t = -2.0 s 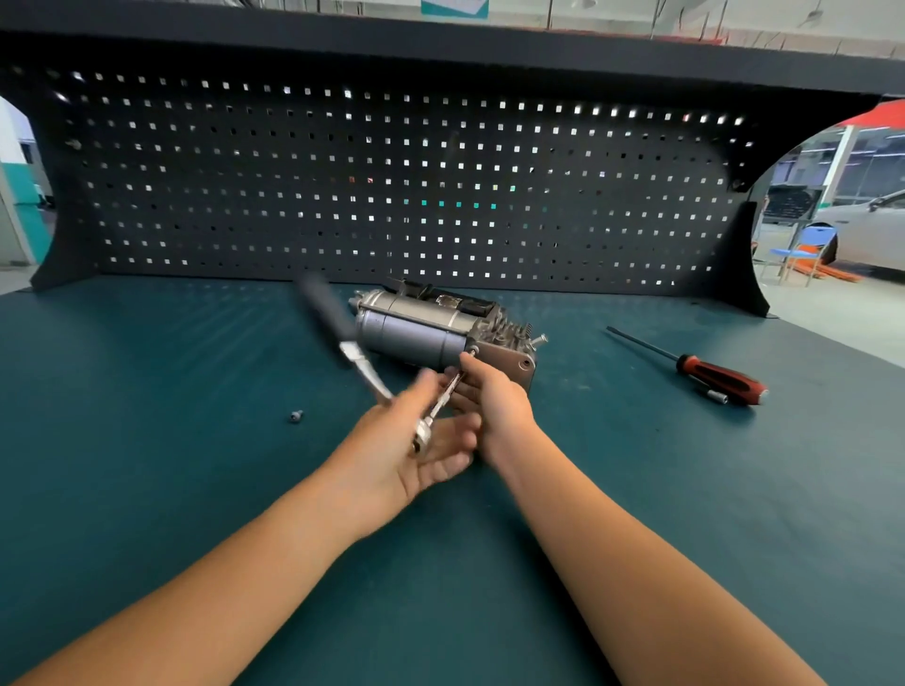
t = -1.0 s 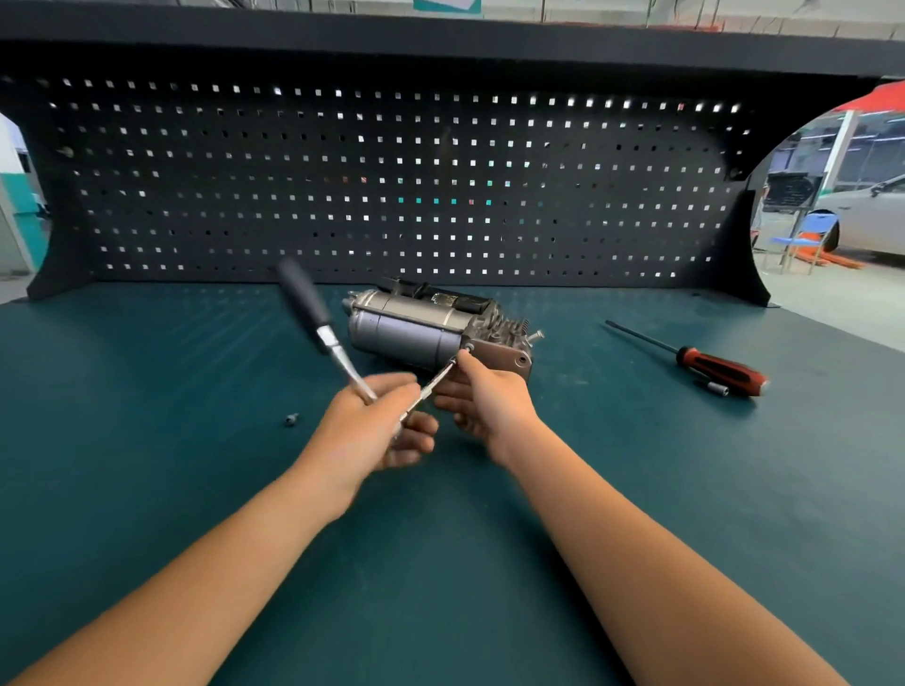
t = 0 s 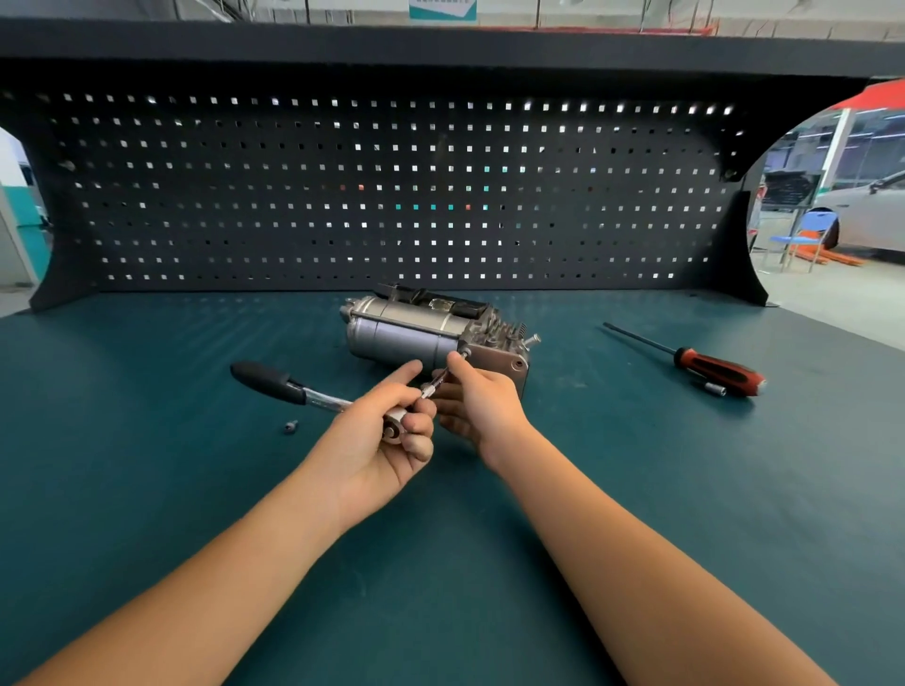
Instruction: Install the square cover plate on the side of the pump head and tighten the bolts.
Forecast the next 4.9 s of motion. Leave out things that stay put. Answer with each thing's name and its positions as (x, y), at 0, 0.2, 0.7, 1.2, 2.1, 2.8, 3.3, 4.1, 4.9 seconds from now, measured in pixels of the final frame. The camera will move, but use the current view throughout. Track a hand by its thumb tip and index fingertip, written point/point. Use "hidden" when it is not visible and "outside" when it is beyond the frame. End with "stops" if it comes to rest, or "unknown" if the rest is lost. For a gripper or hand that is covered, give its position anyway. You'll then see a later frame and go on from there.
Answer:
ratchet wrench with black handle and extension: (339, 406) (349, 405) (322, 400) (127, 409) (309, 425) (299, 428) (297, 429) (296, 428) (373, 435)
small silver bolt: (290, 427) (290, 427) (290, 427) (301, 401) (517, 364) hidden hidden hidden (525, 363)
left hand: (420, 393)/(427, 361) (446, 403)/(457, 354) (406, 393)/(409, 368) (192, 348)/(163, 362) (378, 409)/(384, 394) (373, 412)/(382, 396) (373, 410)/(380, 397) (375, 412)/(386, 399) (436, 468)/(475, 415)
right hand: (446, 355)/(432, 377) (450, 356)/(434, 374) (461, 355)/(426, 382) (284, 419)/(314, 406) (529, 381)/(529, 373) (518, 368)/(518, 362) (516, 370)/(521, 365) (518, 365)/(524, 372) (522, 389)/(514, 393)

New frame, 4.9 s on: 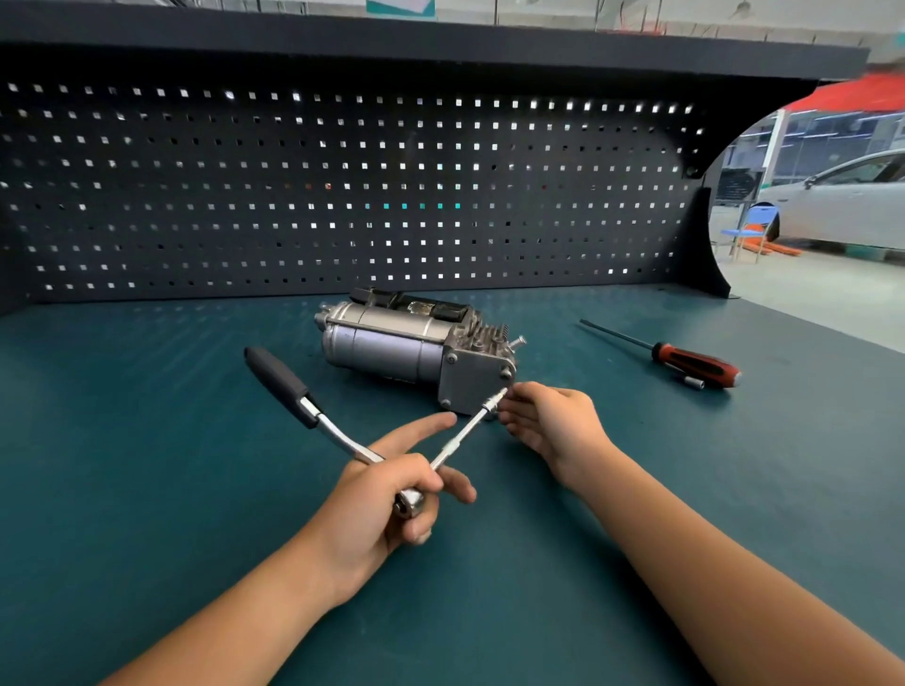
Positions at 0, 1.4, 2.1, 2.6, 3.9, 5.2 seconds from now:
ratchet wrench with black handle and extension: (361, 453) (397, 401) (405, 427) (513, 451) (542, 432) (459, 395)
left hand: (430, 484)/(468, 425) (472, 428)/(491, 394) (488, 414)/(507, 420) (526, 434)/(519, 415) (487, 418)/(487, 419) (498, 424)/(508, 390)
right hand: (510, 393)/(503, 398) (494, 378)/(485, 383) (493, 367)/(476, 392) (484, 375)/(484, 400) (493, 360)/(502, 405) (502, 368)/(504, 414)

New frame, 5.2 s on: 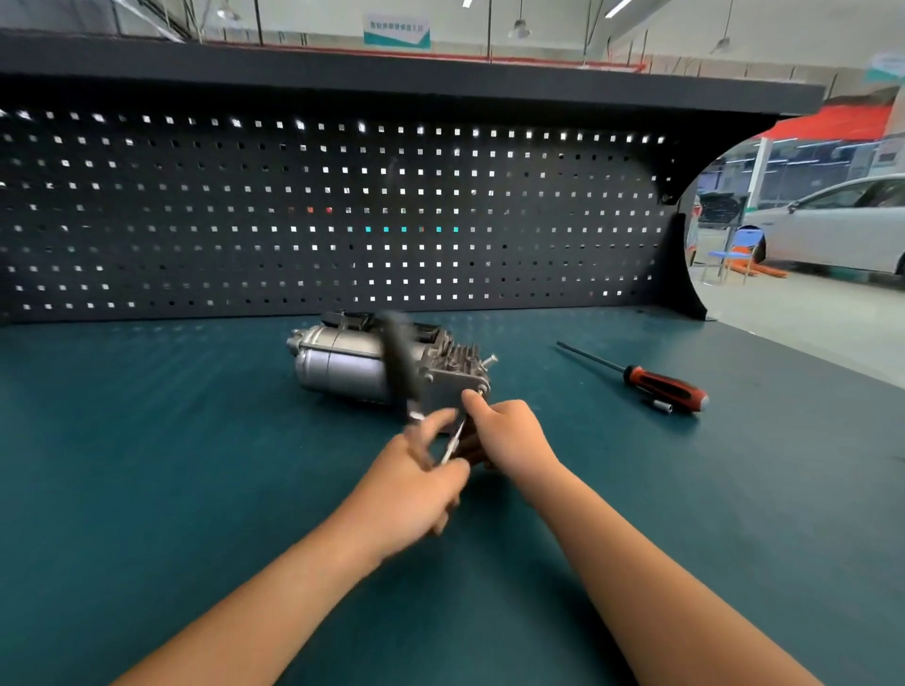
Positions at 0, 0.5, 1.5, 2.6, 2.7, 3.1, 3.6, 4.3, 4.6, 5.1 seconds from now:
ratchet wrench with black handle and extension: (416, 421) (359, 460) (506, 527) (377, 451) (415, 438) (370, 455) (498, 498) (411, 451) (381, 447) (369, 458)
left hand: (453, 451)/(466, 416) (453, 435)/(468, 440) (465, 472)/(482, 412) (455, 442)/(468, 429) (462, 449)/(489, 409) (437, 425)/(474, 438) (462, 461)/(454, 443) (462, 471)/(488, 452) (454, 469)/(477, 447) (456, 444)/(476, 448)
right hand: (465, 393)/(464, 440) (462, 394)/(459, 417) (452, 396)/(468, 441) (466, 394)/(459, 416) (468, 393)/(468, 426) (461, 393)/(454, 415) (455, 392)/(458, 425) (471, 403)/(451, 416) (472, 407)/(454, 418) (468, 395)/(461, 416)

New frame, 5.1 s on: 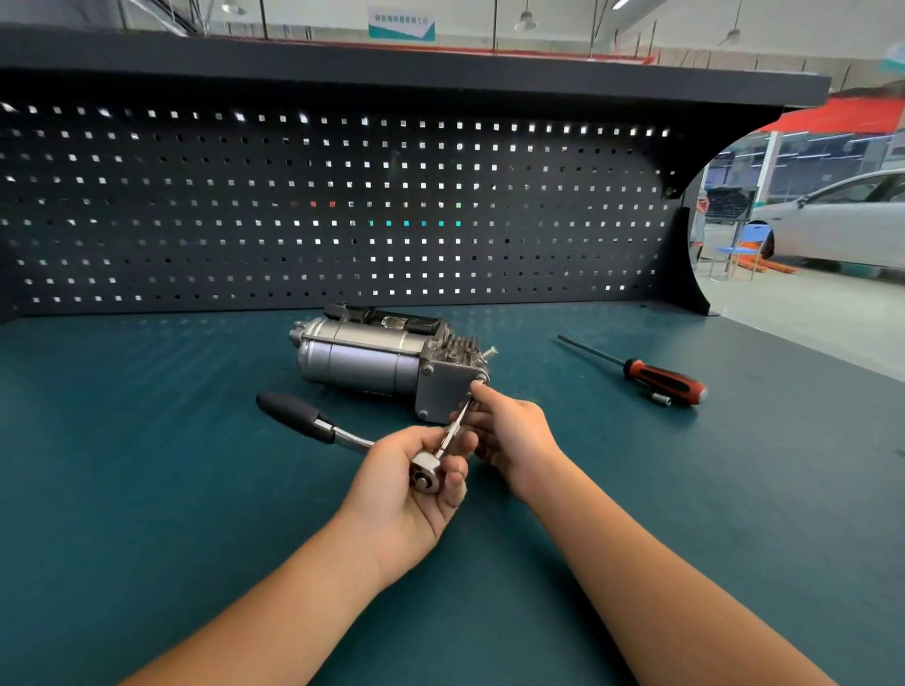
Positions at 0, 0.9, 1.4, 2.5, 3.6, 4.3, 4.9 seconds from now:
ratchet wrench with black handle and extension: (368, 446) (501, 464) (374, 428) (242, 489) (423, 568) (281, 438) (305, 463)
silver pump with square cover plate: (392, 356) (392, 356) (392, 356) (365, 366) (377, 361) stops
left hand: (453, 433)/(473, 436) (461, 440)/(460, 418) (455, 418)/(469, 425) (334, 459)/(372, 450) (403, 489)/(401, 415) (345, 431)/(362, 434) (385, 497)/(411, 413)
right hand: (467, 386)/(459, 407) (469, 383)/(464, 410) (496, 410)/(466, 376) (401, 395)/(430, 434) (389, 407)/(403, 447) (379, 397)/(427, 451) (403, 403)/(414, 433)

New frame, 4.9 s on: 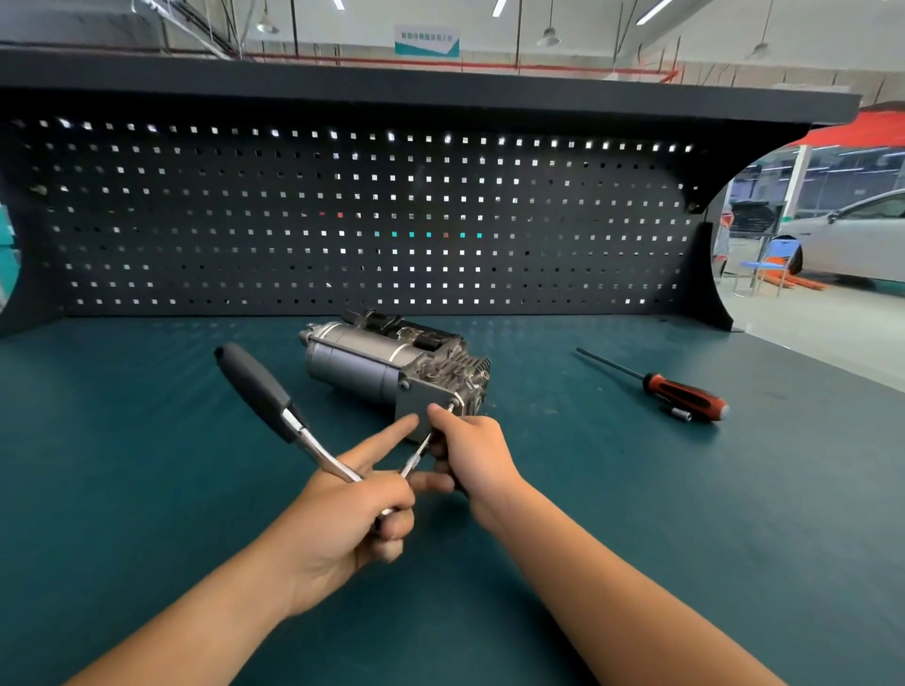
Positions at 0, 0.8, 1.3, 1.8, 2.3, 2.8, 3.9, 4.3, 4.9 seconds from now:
ratchet wrench with black handle and extension: (332, 463) (251, 443) (257, 450) (251, 455) (269, 443) (266, 476) (252, 445) (251, 441) (475, 489)
left hand: (406, 499)/(433, 418) (322, 473)/(369, 423) (332, 478)/(376, 430) (331, 465)/(369, 427) (339, 472)/(374, 426) (350, 436)/(393, 433) (331, 448)/(352, 420) (321, 448)/(344, 441) (437, 500)/(435, 488)
right hand: (424, 409)/(435, 439) (368, 403)/(359, 403) (369, 403)/(360, 406) (374, 402)/(361, 407) (379, 403)/(366, 406) (382, 394)/(378, 405) (363, 403)/(361, 421) (374, 413)/(367, 427) (502, 365)/(497, 379)

